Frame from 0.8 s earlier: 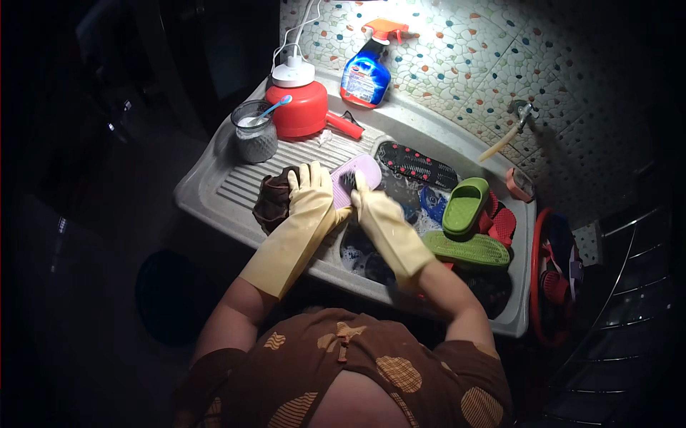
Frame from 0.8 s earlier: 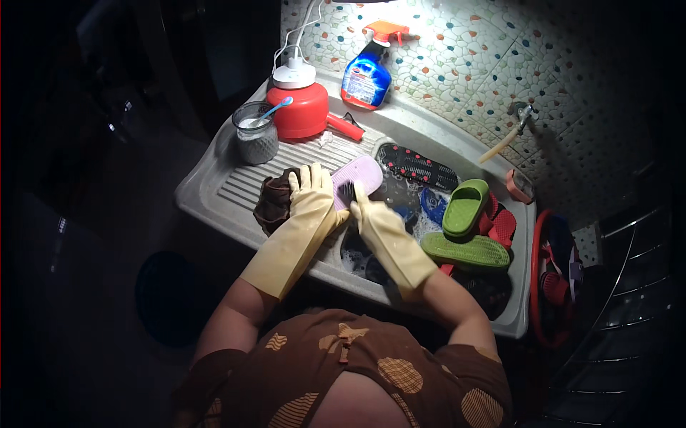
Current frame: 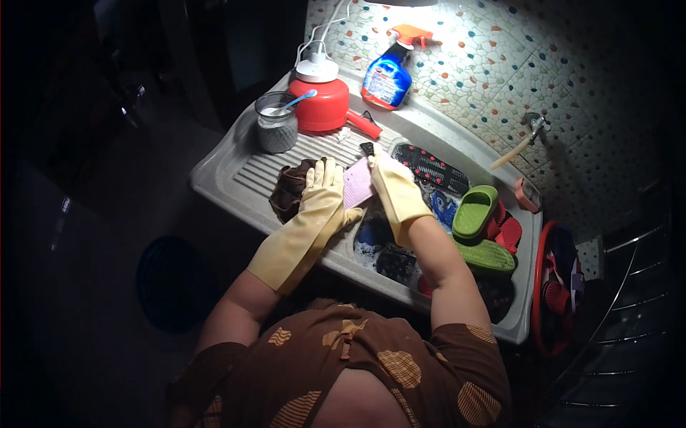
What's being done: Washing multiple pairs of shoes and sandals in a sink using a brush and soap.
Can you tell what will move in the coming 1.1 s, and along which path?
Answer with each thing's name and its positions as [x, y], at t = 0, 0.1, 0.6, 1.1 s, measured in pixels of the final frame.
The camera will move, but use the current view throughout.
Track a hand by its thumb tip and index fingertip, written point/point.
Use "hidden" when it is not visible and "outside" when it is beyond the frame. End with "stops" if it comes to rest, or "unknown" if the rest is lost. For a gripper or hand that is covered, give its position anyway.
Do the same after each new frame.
small black scrub brush: [369, 152] [371, 152] [354, 161] [348, 168]
right hand: [372, 156]/[373, 154] [371, 157]/[372, 154] [364, 173]/[367, 162] [358, 182]/[362, 175]

